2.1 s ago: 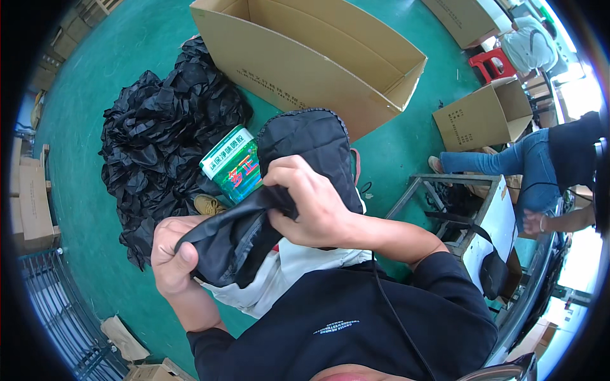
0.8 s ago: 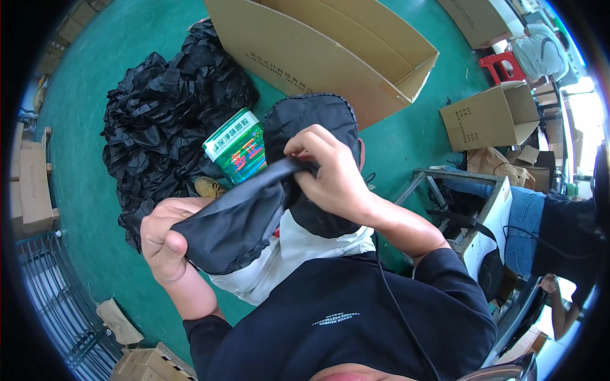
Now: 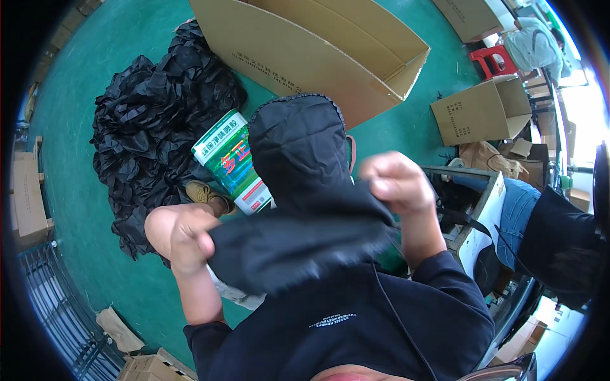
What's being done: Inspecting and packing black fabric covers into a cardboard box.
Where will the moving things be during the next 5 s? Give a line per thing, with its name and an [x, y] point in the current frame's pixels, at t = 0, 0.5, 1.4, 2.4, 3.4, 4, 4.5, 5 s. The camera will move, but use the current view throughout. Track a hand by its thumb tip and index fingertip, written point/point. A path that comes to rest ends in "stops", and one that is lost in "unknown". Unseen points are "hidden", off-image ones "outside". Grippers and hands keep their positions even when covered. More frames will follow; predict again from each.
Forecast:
black fabric cover: [297, 243] [296, 143] [296, 159] [302, 161] [304, 169] [306, 167] [306, 163] [302, 154]
left hand: [207, 246]/[225, 245] [232, 111]/[247, 112] [243, 143]/[253, 145] [245, 151]/[255, 150] [314, 238]/[310, 245] [304, 233]/[295, 236] [175, 150]/[171, 152] [209, 177]/[199, 182]
right hand: [378, 186]/[372, 196] [331, 86]/[328, 89] [321, 103]/[322, 103] [340, 122]/[337, 125] [350, 201]/[367, 203] [294, 168]/[285, 127] [311, 151]/[299, 117] [320, 155]/[310, 122]

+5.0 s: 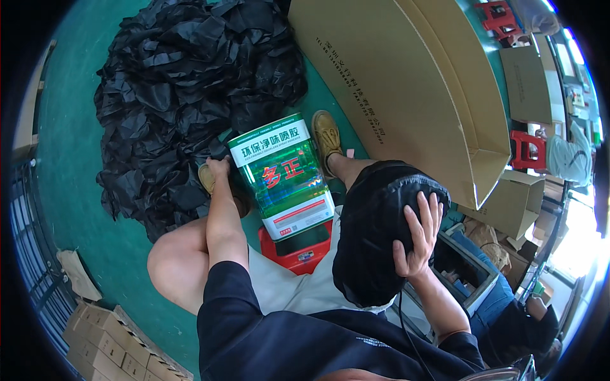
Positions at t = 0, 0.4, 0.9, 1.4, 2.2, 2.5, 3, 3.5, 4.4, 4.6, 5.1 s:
black fabric cover: [383, 231] [385, 230] [382, 247] [382, 247] stops
black fabric cover: hidden [216, 142] [176, 103] [236, 130] [228, 121] [229, 126] [230, 137] [221, 132] [217, 131] [216, 131] [219, 151]
left hand: [228, 155]/[215, 156] [214, 140]/[208, 146] [160, 84]/[164, 90] [154, 84]/[182, 63] [169, 68]/[198, 50] [167, 66]/[201, 53] [160, 73]/[194, 69] [163, 73]/[188, 67] [163, 71]/[184, 68] [164, 71]/[186, 68] [158, 82]/[186, 88]
right hand: [399, 239]/[407, 206] [397, 236]/[405, 203] [390, 230]/[399, 202] stops

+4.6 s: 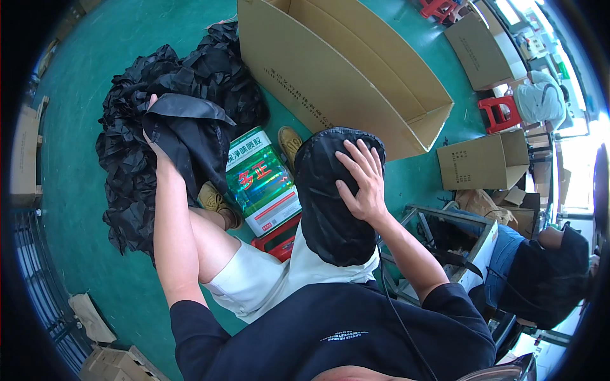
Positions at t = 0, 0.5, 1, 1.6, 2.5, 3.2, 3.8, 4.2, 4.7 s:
black fabric cover: [338, 195] [337, 198] [359, 190] [359, 190] [359, 190] [359, 190] [359, 190] [359, 190] hidden
black fabric cover: [191, 140] [191, 143] [246, 225] [333, 230] [320, 284] [325, 294] [353, 260] [347, 203] [326, 179]
left hand: [152, 102]/[165, 97] [150, 102]/[167, 102] [163, 187]/[193, 208] [322, 266]/[287, 229] [286, 308]/[280, 303] [231, 292]/[242, 297] [250, 253]/[261, 233] [266, 174]/[291, 172] [267, 134]/[277, 135]
right hand: [343, 183]/[340, 154] [341, 183]/[337, 155] [300, 233]/[301, 169] [336, 214]/[327, 207] [363, 280]/[325, 249] [385, 277]/[373, 277] [435, 233]/[420, 223] [403, 150]/[397, 152] [362, 130]/[358, 128]

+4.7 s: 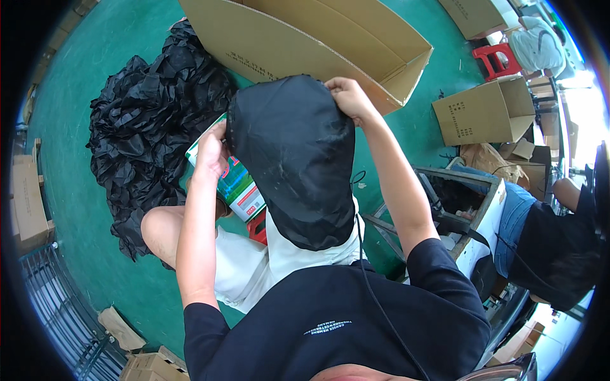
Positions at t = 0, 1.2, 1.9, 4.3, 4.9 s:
black fabric cover: [294, 154] [297, 166] [301, 174] [281, 143] [291, 161]
black fabric cover: hidden hidden hidden [199, 107] [161, 80]
left hand: [225, 121]/[235, 120] [247, 160]/[238, 153] [267, 188]/[255, 178] [203, 122]/[202, 117] [139, 64]/[130, 62]
right hand: [325, 95]/[321, 93] [350, 125]/[352, 119] [344, 155]/[348, 146] [323, 158]/[326, 126] [320, 152]/[319, 121]

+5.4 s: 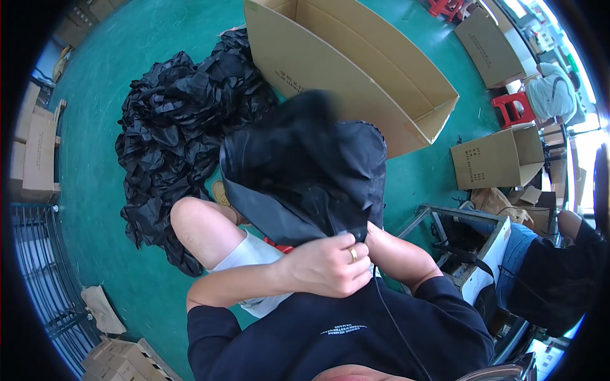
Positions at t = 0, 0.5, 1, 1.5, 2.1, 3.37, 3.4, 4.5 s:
black fabric cover: [291, 171] [337, 206] [333, 214] [286, 241] [284, 276] [339, 175] [338, 173] [335, 162]
left hand: [356, 274]/[350, 272] [304, 219]/[280, 201] [247, 189]/[252, 181] [264, 246]/[254, 247] [298, 302]/[263, 281] [283, 132]/[299, 140] [285, 128]/[300, 137] [280, 168]/[273, 160]
right hand: [346, 157]/[302, 161] [335, 204]/[339, 156] [346, 213]/[341, 188] [295, 279]/[286, 216] [307, 261]/[296, 249] [390, 137]/[382, 145] [390, 133]/[380, 139] [388, 168]/[386, 156]

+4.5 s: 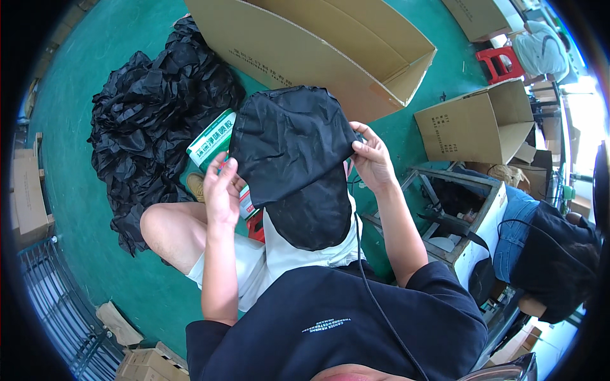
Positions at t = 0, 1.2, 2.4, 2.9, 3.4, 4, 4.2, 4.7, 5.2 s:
black fabric cover: [291, 143] [293, 159] [298, 161] [299, 169] [300, 172] [298, 166] [300, 163] [300, 156] [293, 164]
black fabric cover: hidden hidden hidden hidden hidden hidden hidden [156, 108] [142, 95]
left hand: [232, 161]/[227, 152] [264, 191]/[265, 207] [283, 131]/[260, 104] [317, 203]/[276, 165] [326, 222]/[285, 179] [189, 120]/[182, 120] [166, 126]/[160, 125] [163, 112]/[162, 112] [106, 85]/[116, 80]
right hand: [354, 140]/[352, 125] [341, 167]/[343, 166] [292, 128]/[300, 95] [300, 160]/[308, 116] [301, 172]/[308, 126] [308, 182]/[312, 137] [315, 183]/[321, 139] [315, 182]/[325, 140] [310, 177]/[313, 134]

